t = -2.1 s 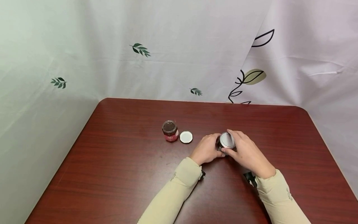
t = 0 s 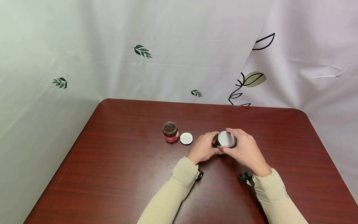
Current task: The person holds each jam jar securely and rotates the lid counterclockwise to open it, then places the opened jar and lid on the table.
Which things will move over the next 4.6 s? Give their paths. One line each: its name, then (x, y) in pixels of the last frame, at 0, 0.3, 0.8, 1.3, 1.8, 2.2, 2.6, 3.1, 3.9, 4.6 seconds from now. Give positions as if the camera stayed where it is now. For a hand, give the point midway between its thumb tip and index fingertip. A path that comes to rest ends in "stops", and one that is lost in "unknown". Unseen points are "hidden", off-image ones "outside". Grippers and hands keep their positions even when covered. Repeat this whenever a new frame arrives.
left hand: (221, 143) (220, 141) (220, 139) (221, 138) (222, 137) (221, 137) (220, 136) stops
right hand: (223, 139) (222, 137) (221, 135) (222, 133) (222, 131) (221, 130) stops

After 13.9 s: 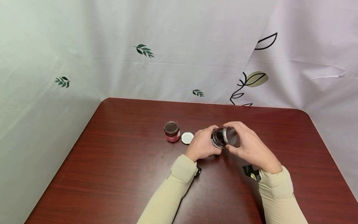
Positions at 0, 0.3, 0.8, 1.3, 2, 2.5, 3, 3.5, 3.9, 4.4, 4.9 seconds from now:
glass jar of dark jam with pale label: (218, 139) (218, 139) (217, 139) (215, 138) (212, 136) stops
left hand: (219, 141) (218, 140) (216, 140) (213, 139) (210, 137) (209, 137) unknown

